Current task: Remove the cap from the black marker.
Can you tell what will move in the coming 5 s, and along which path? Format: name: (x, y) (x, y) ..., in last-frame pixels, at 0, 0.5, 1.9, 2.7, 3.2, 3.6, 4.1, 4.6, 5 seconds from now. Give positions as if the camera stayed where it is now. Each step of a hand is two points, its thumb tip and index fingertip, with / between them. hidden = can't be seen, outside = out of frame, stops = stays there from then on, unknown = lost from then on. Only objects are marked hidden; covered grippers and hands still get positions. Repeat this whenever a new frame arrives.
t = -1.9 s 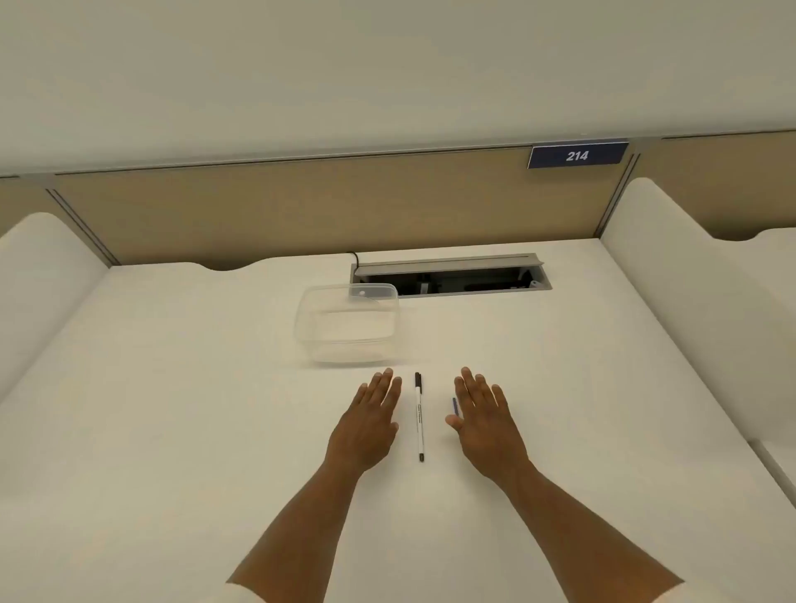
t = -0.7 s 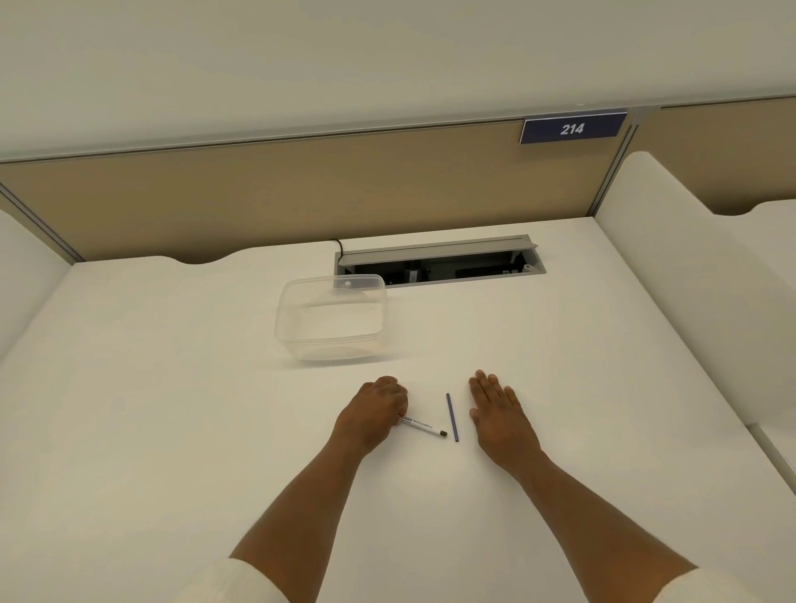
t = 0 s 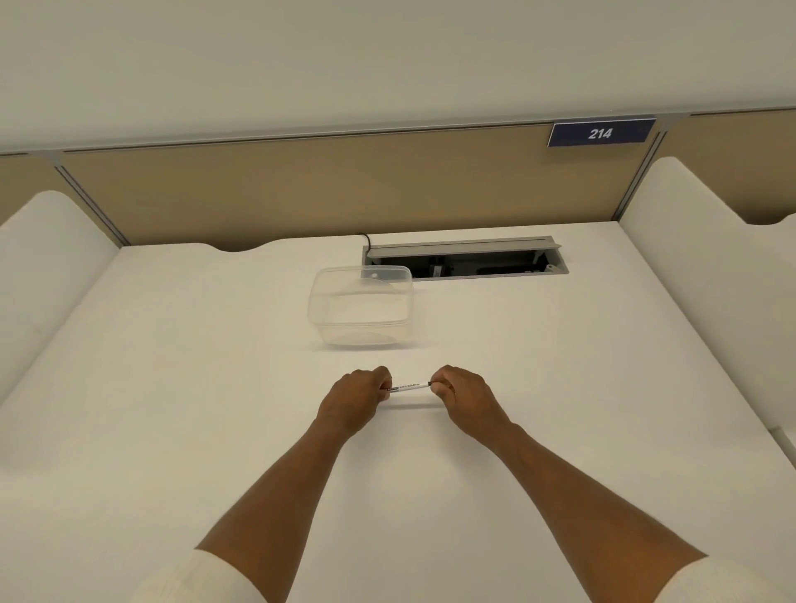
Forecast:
white-barrelled black marker: (396, 389) (385, 401) (385, 415) stops
small black end cap: (430, 384) hidden hidden hidden (425, 416) stops
left hand: (382, 389)/(383, 391) (374, 404)/(377, 406) (357, 415)/(373, 426) (363, 413)/(374, 421) stops
right hand: (438, 386)/(436, 392) (421, 387)/(425, 411) (425, 409)/(425, 413) (428, 410)/(428, 416) (426, 402)/(431, 428) (425, 414)/(425, 415) (428, 410)/(427, 420) (427, 399)/(430, 424) (425, 416)/(425, 415)

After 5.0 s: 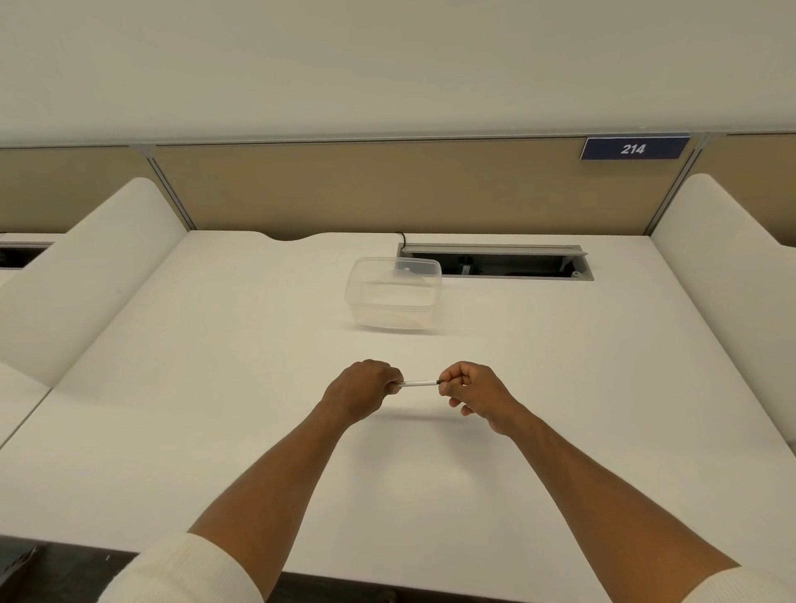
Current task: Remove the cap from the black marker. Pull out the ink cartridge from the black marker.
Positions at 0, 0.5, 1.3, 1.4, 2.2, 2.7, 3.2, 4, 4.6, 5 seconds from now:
white-barrelled black marker: (405, 384) (406, 384) (411, 380) (411, 380) (411, 376) (400, 371) (393, 372) (390, 382) (383, 387) (381, 387)
small black end cap: (440, 383) (439, 384) hidden hidden hidden (447, 371) (448, 369) (457, 386) stops
left hand: (388, 382)/(392, 389) (389, 382)/(393, 388) (398, 377)/(400, 382) (399, 377)/(399, 382) (391, 373)/(398, 383) (379, 372)/(385, 382) (378, 370)/(381, 379) (381, 384)/(381, 393) (375, 388)/(376, 394) (373, 390)/(373, 396)
right hand: (442, 386)/(442, 386) (442, 387)/(441, 386) (441, 373)/(442, 392) (442, 377)/(442, 393) (449, 372)/(453, 390) (456, 372)/(455, 385) (463, 380)/(457, 382) (464, 394)/(464, 400) (452, 395)/(459, 401) (457, 395)/(460, 403)

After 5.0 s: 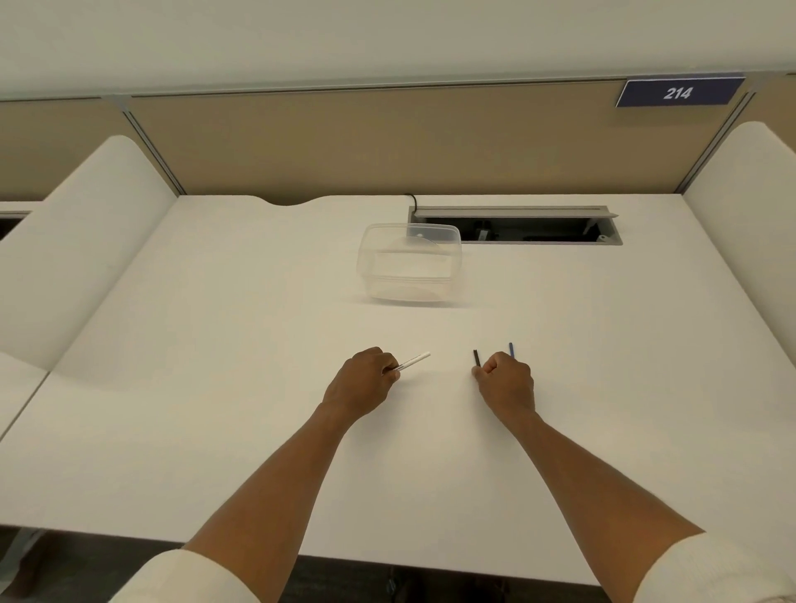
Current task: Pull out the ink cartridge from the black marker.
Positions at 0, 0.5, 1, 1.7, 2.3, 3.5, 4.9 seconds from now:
white-barrelled black marker: (402, 367) (432, 369) (441, 366) (463, 358) (457, 360) (458, 365) (492, 317)
left hand: (394, 370)/(394, 376) (426, 368)/(424, 371) (432, 345)/(448, 361) (438, 409)/(428, 360) (439, 408)/(429, 358) (438, 400)/(439, 374) (429, 386)/(431, 392)
right hand: (482, 372)/(486, 380) (456, 380)/(448, 361) (457, 361)/(456, 362) (455, 370)/(454, 373) (453, 372)/(451, 375) (455, 374)/(451, 376) (477, 331)/(476, 339)

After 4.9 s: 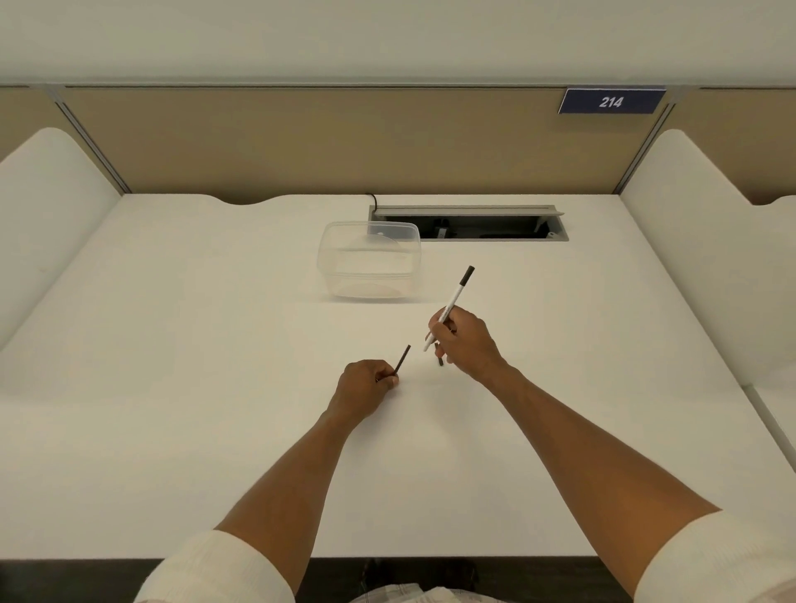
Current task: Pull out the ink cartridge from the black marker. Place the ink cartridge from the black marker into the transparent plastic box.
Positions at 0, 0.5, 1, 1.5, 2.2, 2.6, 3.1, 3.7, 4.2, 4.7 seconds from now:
white-barrelled black marker: (449, 307) (444, 334) (435, 344) (437, 345) (416, 365) stops
dark ink cartridge: (400, 362) (384, 351) (377, 354) (377, 355) (374, 355) (375, 354) (372, 353) (377, 336) (381, 257) (380, 258)
left hand: (392, 380)/(394, 385) (384, 366)/(382, 366) (379, 368)/(374, 371) (379, 369)/(373, 372) (375, 364)/(365, 367) (375, 361)/(362, 358) (370, 358)/(362, 358) (367, 335)/(361, 336) (371, 254)/(367, 259) (362, 253)/(366, 259)
right hand: (436, 323)/(435, 330) (440, 349)/(445, 345) (442, 354)/(443, 352) (439, 360)/(445, 355) (417, 378)/(422, 371) (427, 354)/(431, 364) (423, 335)/(424, 345) (387, 332)/(381, 322) (389, 255)/(386, 255) (387, 255)/(385, 258)

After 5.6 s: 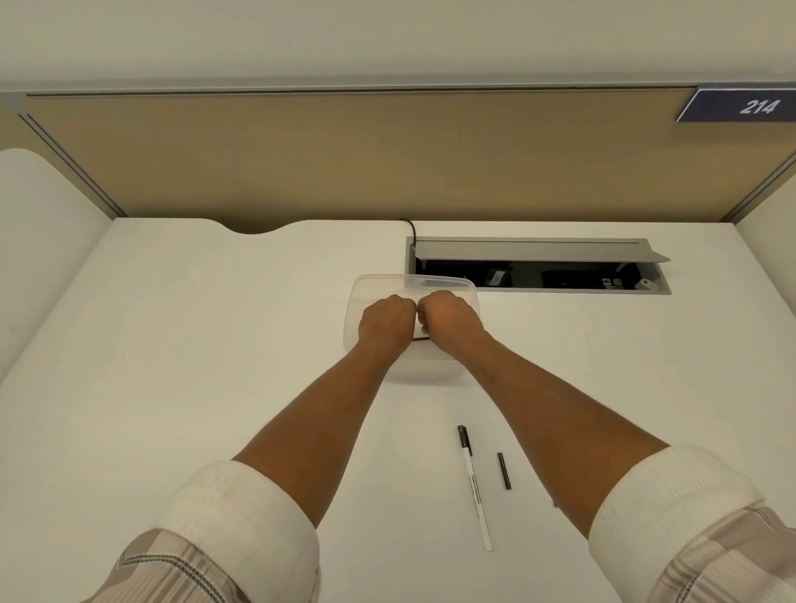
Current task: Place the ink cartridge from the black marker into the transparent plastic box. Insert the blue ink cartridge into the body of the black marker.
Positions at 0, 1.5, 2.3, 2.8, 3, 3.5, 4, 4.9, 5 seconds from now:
white-barrelled black marker: (475, 486) (475, 486) (450, 499) (429, 481) (429, 472) (445, 459) (444, 454) (433, 479) (429, 480)
blue ink cartridge: (554, 482) (554, 482) (554, 482) (557, 482) (557, 476) (559, 469) (517, 478) (506, 499) (499, 501)
left hand: (392, 324)/(401, 321) (451, 506)/(482, 491) (479, 514)/(481, 515) (466, 492)/(465, 485) (461, 481)/(459, 474) (459, 468)/(457, 465) (458, 461)/(458, 463) (445, 493)/(446, 495) (440, 495)/(438, 497)
right hand: (439, 325)/(430, 324) (535, 495)/(528, 499) (577, 508)/(570, 507) (557, 479)/(567, 467) (556, 470)/(568, 463) (576, 469)/(568, 460) (532, 471)/(529, 478) (509, 500)/(506, 487) (512, 502)/(505, 489)

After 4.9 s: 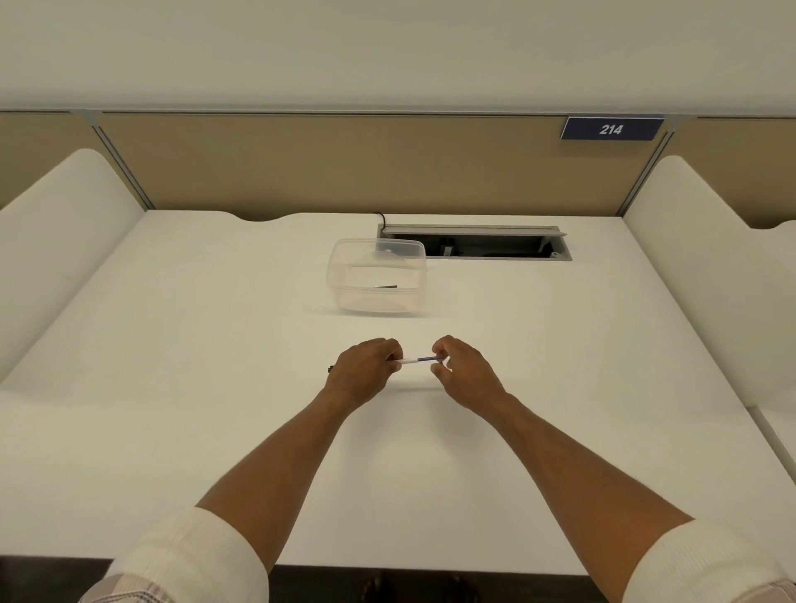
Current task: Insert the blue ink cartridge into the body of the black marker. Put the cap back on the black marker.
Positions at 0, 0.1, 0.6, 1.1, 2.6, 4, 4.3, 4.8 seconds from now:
white-barrelled black marker: (388, 364) (385, 365) (392, 363) (389, 360) (389, 348) (394, 379) (393, 381) (389, 387)
small black end cap: hidden hidden hidden hidden (440, 365) (432, 375) (428, 377) (424, 384)
left hand: (394, 362)/(394, 363) (390, 363)/(389, 364) (394, 361)/(393, 362) (390, 359)/(390, 360) (395, 352)/(396, 344) (402, 381)/(408, 380) (403, 383)/(409, 381) (399, 389)/(406, 387)
right hand: (437, 365)/(436, 358) (439, 365)/(435, 359) (422, 357)/(426, 355) (428, 364)/(415, 359) (451, 372)/(449, 372) (442, 378)/(440, 377) (435, 380)/(433, 378) (433, 388)/(429, 387)

